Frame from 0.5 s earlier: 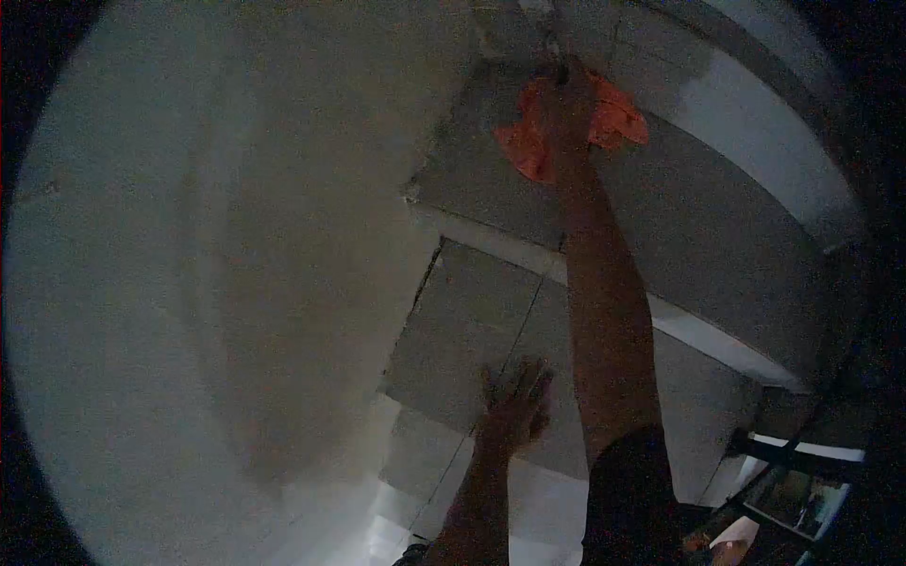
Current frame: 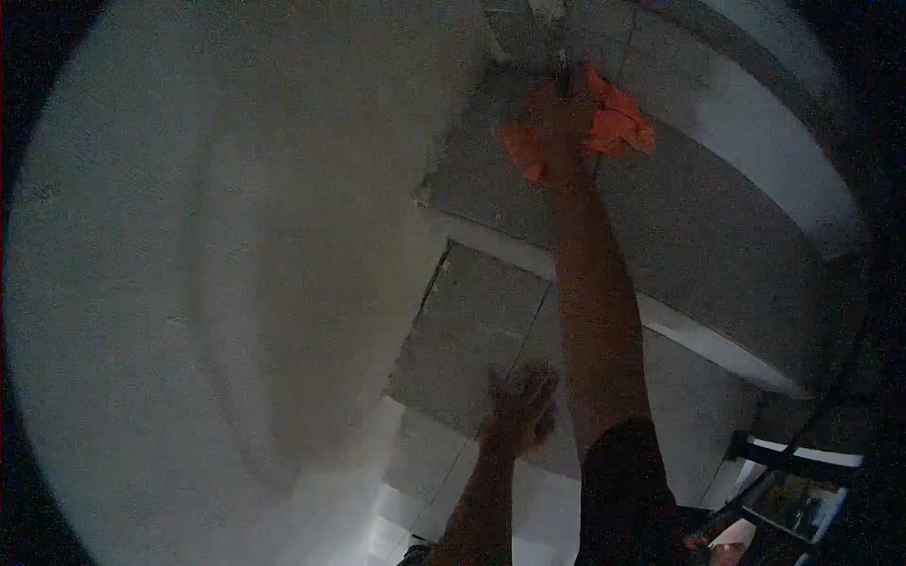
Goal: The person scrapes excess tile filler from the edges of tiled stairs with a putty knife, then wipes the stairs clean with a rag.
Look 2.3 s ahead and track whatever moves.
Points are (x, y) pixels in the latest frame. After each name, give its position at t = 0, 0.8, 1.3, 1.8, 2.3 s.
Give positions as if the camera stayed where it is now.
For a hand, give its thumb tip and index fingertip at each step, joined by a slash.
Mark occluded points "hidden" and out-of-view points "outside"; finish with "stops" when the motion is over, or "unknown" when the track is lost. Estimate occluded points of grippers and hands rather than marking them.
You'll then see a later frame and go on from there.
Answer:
putty knife: hidden hidden (630, 444) (539, 515) (548, 489)
right hand: (566, 79)/(553, 65) (548, 72)/(553, 66) (623, 465)/(631, 460) (541, 526)/(553, 523) (536, 503)/(552, 500)

